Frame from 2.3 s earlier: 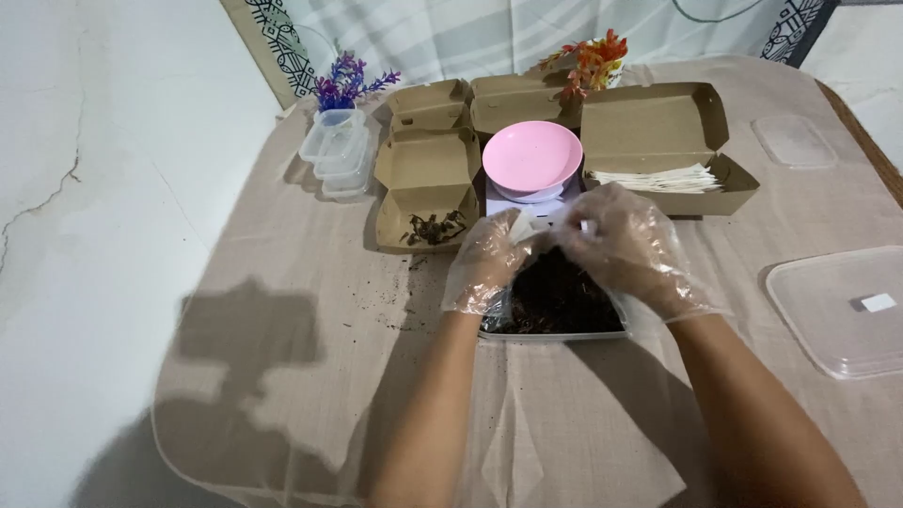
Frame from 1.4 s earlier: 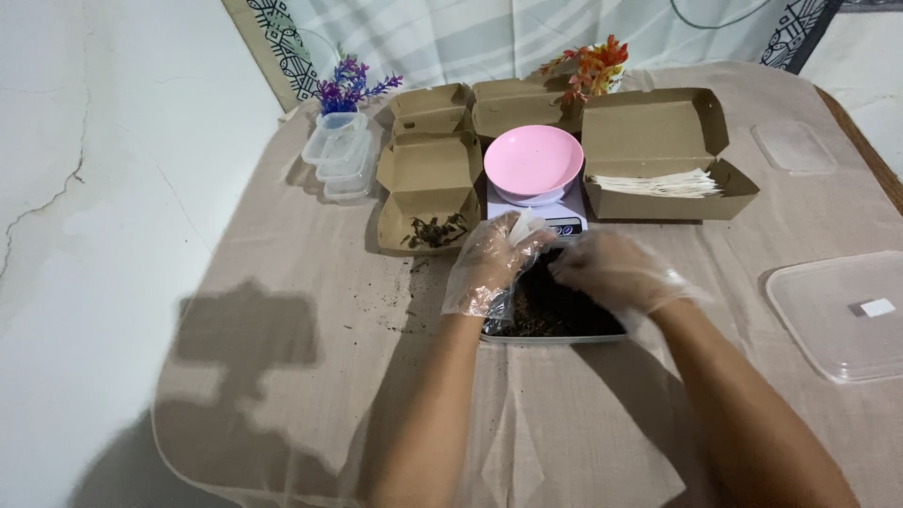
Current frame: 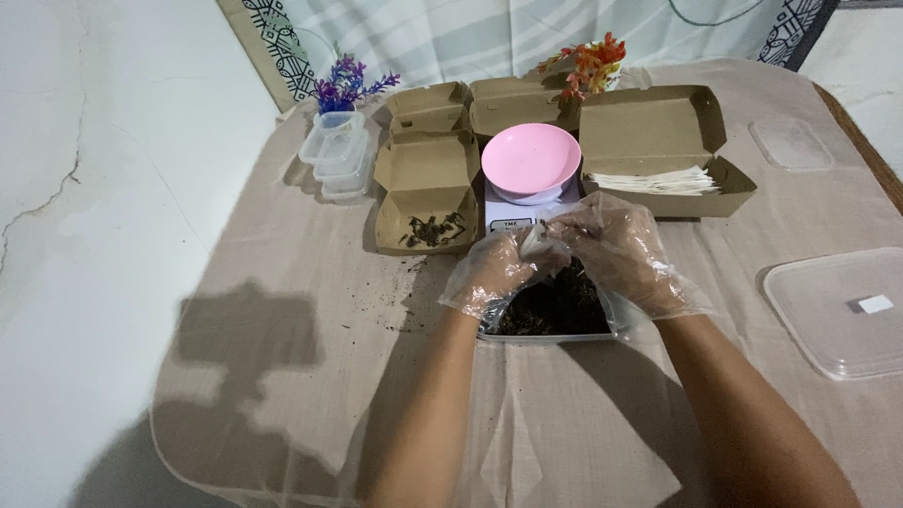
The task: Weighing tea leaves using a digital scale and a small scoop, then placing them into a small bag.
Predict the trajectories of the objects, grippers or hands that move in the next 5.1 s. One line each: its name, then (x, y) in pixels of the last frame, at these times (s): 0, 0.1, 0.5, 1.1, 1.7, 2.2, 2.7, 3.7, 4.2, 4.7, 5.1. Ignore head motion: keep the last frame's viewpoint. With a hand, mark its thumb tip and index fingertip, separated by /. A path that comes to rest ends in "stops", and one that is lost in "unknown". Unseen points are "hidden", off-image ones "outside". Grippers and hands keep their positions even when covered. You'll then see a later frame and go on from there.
small white tea bag: (535, 241) (533, 243) (532, 238) (505, 216) (509, 220) (521, 227) (531, 239) (512, 221) (532, 244) (533, 249) (510, 224)
left hand: (526, 269)/(516, 256) (530, 271)/(518, 257) (538, 255)/(531, 242) (541, 226)/(526, 217) (555, 220)/(528, 219) (547, 242)/(533, 227) (528, 258)/(518, 243) (543, 237)/(537, 241) (538, 269)/(546, 255) (547, 289)/(540, 268) (563, 240)/(554, 233)
right hand: (555, 229)/(555, 218) (553, 230)/(551, 220) (565, 212)/(567, 206) (523, 296)/(522, 280) (531, 296)/(536, 295) (568, 229)/(567, 225) (558, 235)/(552, 227) (563, 244)/(565, 244) (549, 243)/(544, 208) (553, 248)/(536, 226) (563, 271)/(569, 275)

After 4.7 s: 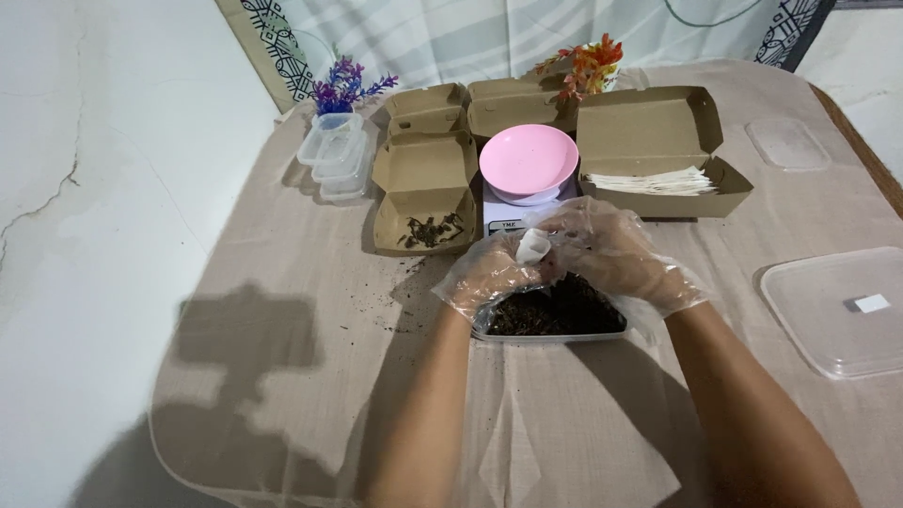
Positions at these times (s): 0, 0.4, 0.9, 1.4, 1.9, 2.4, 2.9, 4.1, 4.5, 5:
small white tea bag: (532, 248) (510, 224) (505, 219) (501, 218) (502, 218) (504, 219) (509, 220) (531, 243) (515, 226) (506, 219)
left hand: (546, 288)/(540, 268) (562, 240)/(553, 233) (547, 234)/(538, 214) (554, 230)/(545, 215) (550, 232)/(540, 218) (548, 228)/(540, 215) (548, 231)/(539, 218) (535, 266)/(526, 259) (545, 239)/(536, 238) (546, 229)/(533, 228)
right hand: (552, 247)/(535, 226) (562, 270)/(568, 275) (534, 291)/(536, 285) (529, 287)/(530, 277) (561, 278)/(578, 266) (525, 298)/(533, 285) (551, 274)/(553, 270) (547, 234)/(541, 227) (563, 243)/(562, 240) (520, 302)/(525, 287)

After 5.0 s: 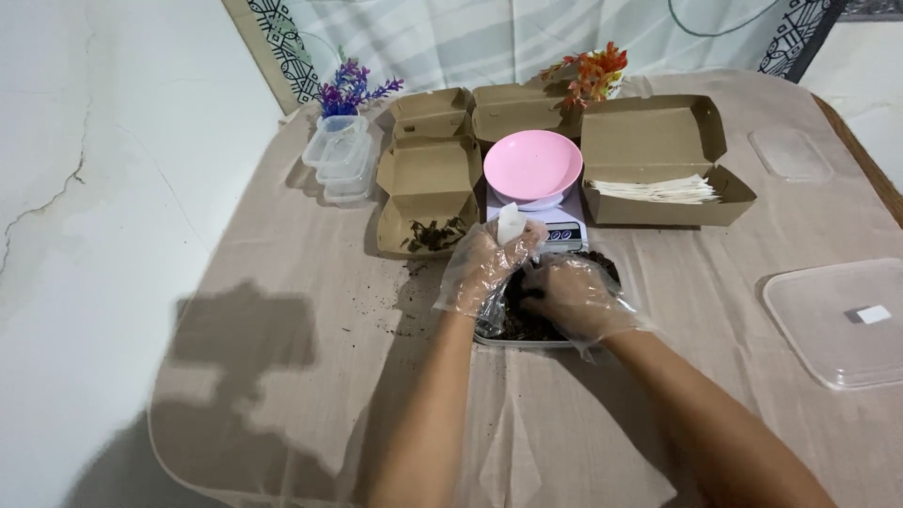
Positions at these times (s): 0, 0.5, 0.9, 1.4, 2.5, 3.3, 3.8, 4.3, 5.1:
small white tea bag: (509, 224) (510, 225) (523, 236) (531, 247) (524, 239) (500, 223) stops
left hand: (549, 235)/(536, 233) (548, 237)/(535, 235) (554, 250)/(543, 243) (525, 275)/(522, 266) (545, 258)/(536, 248) (548, 231)/(530, 226) stops
right hand: (521, 307)/(526, 292) (554, 287)/(564, 286) (569, 237)/(568, 236) (554, 238)/(549, 231) (576, 230)/(577, 227) (526, 294)/(520, 287) (528, 304)/(526, 295) (493, 314)/(496, 298) (547, 299)/(545, 298)

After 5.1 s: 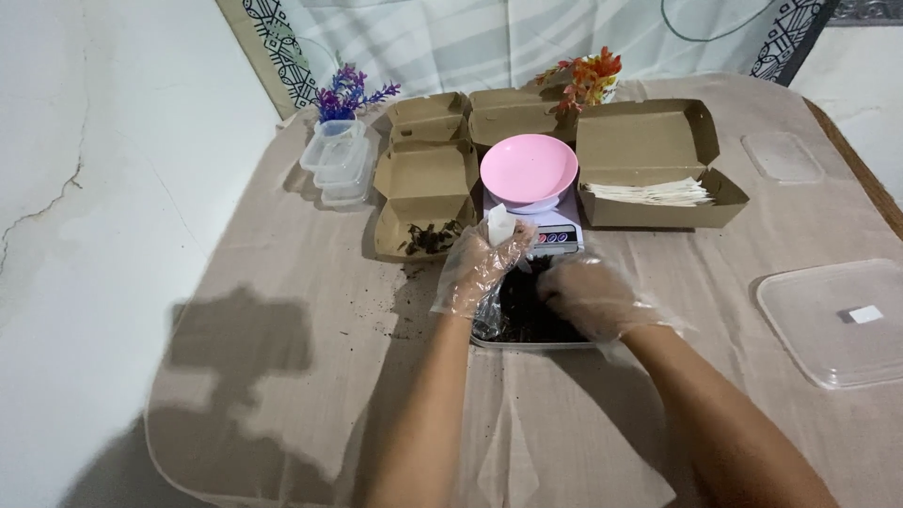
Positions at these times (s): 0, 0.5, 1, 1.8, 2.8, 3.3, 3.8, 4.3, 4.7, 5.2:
small white tea bag: (499, 226) (500, 225) (502, 227) (503, 226) (530, 250) (532, 249) (501, 226) stops
left hand: (544, 231)/(526, 226) (549, 231)/(528, 226) (547, 232)/(528, 227) (546, 232)/(526, 229) (533, 271)/(530, 264) (544, 267)/(538, 268) (549, 236)/(537, 230) (541, 233)/(530, 227) (543, 230)/(529, 232) (544, 239)/(530, 237)
right hand: (545, 300)/(543, 299) (534, 306)/(533, 299) (539, 301)/(541, 297) (532, 293)/(541, 287) (547, 246)/(545, 236) (543, 240)/(550, 229) (542, 287)/(538, 287) (520, 308)/(513, 293) (527, 311)/(524, 301) (538, 293)/(538, 287)

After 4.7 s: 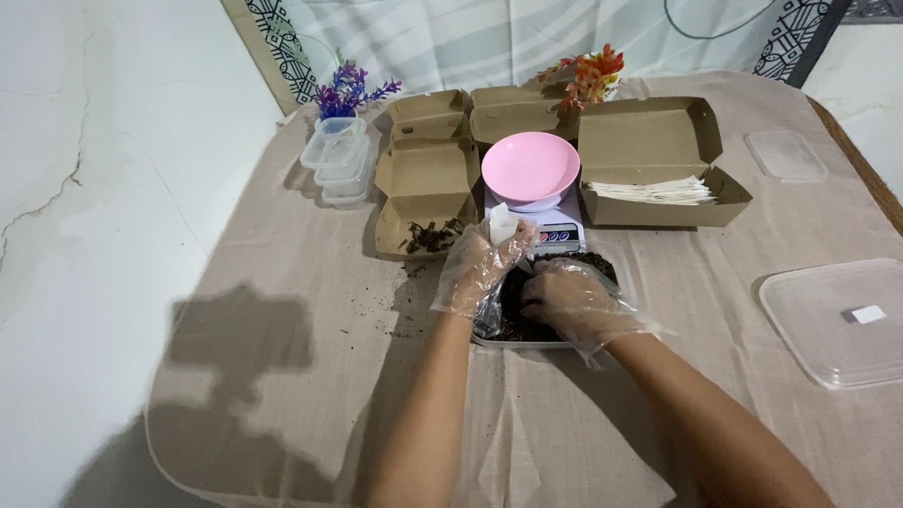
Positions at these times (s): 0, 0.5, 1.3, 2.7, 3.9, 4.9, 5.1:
small white tea bag: (501, 224) (507, 225) (534, 247) (537, 259) (536, 249) (502, 219) (505, 221)
left hand: (545, 229)/(530, 230) (545, 238)/(531, 235) (525, 271)/(526, 258) (543, 289)/(532, 266) (523, 286)/(526, 280) (533, 238)/(524, 230) (544, 235)/(530, 232)
right hand: (527, 310)/(525, 300) (539, 291)/(539, 286) (552, 247)/(548, 239) (557, 262)/(558, 249) (542, 248)/(544, 229) (558, 283)/(560, 282) (547, 305)/(542, 299)

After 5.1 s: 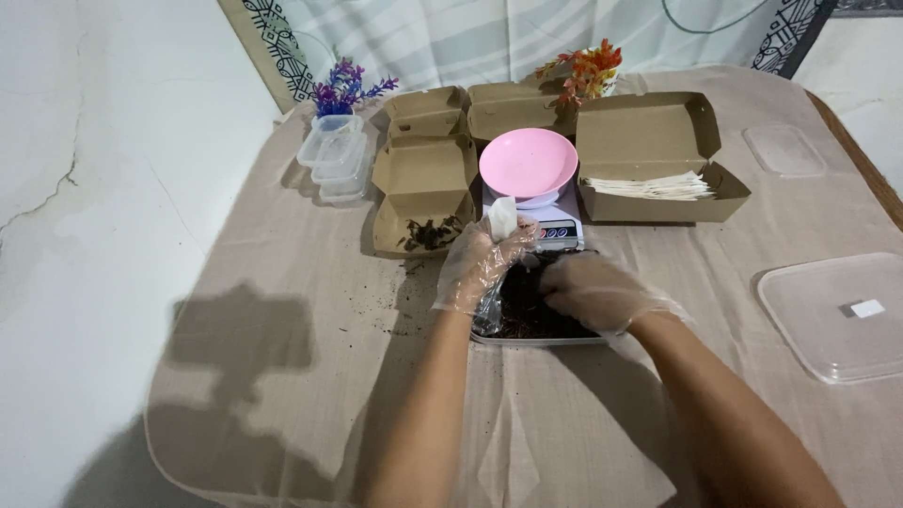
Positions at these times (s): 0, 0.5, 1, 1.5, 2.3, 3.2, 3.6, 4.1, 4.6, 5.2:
small white tea bag: (501, 219) (502, 218) (503, 219) (506, 221) hidden (523, 208) stops
left hand: (541, 233)/(526, 230) (534, 221)/(529, 222) (542, 231)/(528, 228) (545, 237)/(529, 236) (515, 234)/(521, 234) (559, 225)/(541, 213) (550, 224)/(530, 219) stops
right hand: (544, 302)/(539, 297) (540, 279)/(547, 283) (544, 274)/(554, 254) (556, 277)/(568, 272) (450, 184)/(457, 191) (529, 276)/(536, 267) (547, 264)/(548, 257) (548, 275)/(554, 268) (555, 267)/(564, 270) (534, 268)/(549, 264)

